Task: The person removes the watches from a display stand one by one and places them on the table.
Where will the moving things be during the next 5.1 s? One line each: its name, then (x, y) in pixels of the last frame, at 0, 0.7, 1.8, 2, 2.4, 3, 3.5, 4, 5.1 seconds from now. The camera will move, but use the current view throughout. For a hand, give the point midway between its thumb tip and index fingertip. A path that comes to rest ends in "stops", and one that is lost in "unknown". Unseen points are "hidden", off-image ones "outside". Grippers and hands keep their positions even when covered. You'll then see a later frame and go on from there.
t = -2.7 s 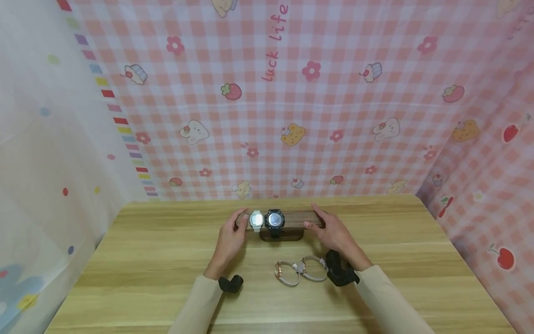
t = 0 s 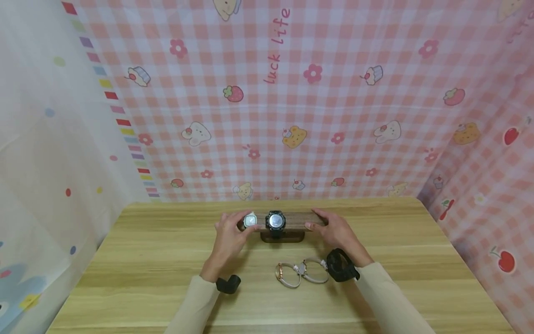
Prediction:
mint green digital watch: (250, 221) (243, 221) (238, 236) (242, 241) (251, 250) (260, 261) (263, 264) (266, 266) (267, 267)
left hand: (255, 217) (248, 217) (243, 231) (247, 235) (257, 245) (264, 254) (268, 258) (270, 260) (273, 265)

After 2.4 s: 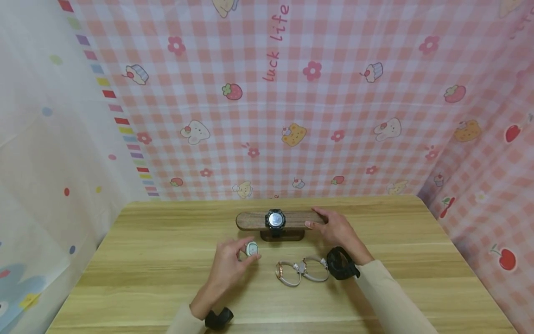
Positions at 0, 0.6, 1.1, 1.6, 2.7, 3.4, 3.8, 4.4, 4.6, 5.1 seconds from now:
mint green digital watch: (251, 249) (260, 259) (262, 262) (265, 265) (267, 266) (267, 264) (266, 269) stops
left hand: (257, 244) (264, 253) (268, 257) (270, 259) (273, 263) (270, 254) (267, 233) (274, 217) stops

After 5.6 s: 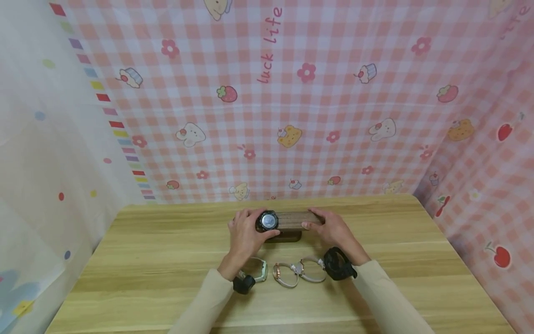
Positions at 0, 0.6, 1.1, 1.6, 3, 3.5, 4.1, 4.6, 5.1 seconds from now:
black round sports watch: (268, 221) (259, 220) (250, 221) (243, 221) (219, 241) (217, 252) (220, 261) (224, 263) (225, 264)
left hand: (272, 218) (262, 218) (254, 219) (247, 218) (224, 237) (223, 247) (226, 255) (230, 257) (233, 259)

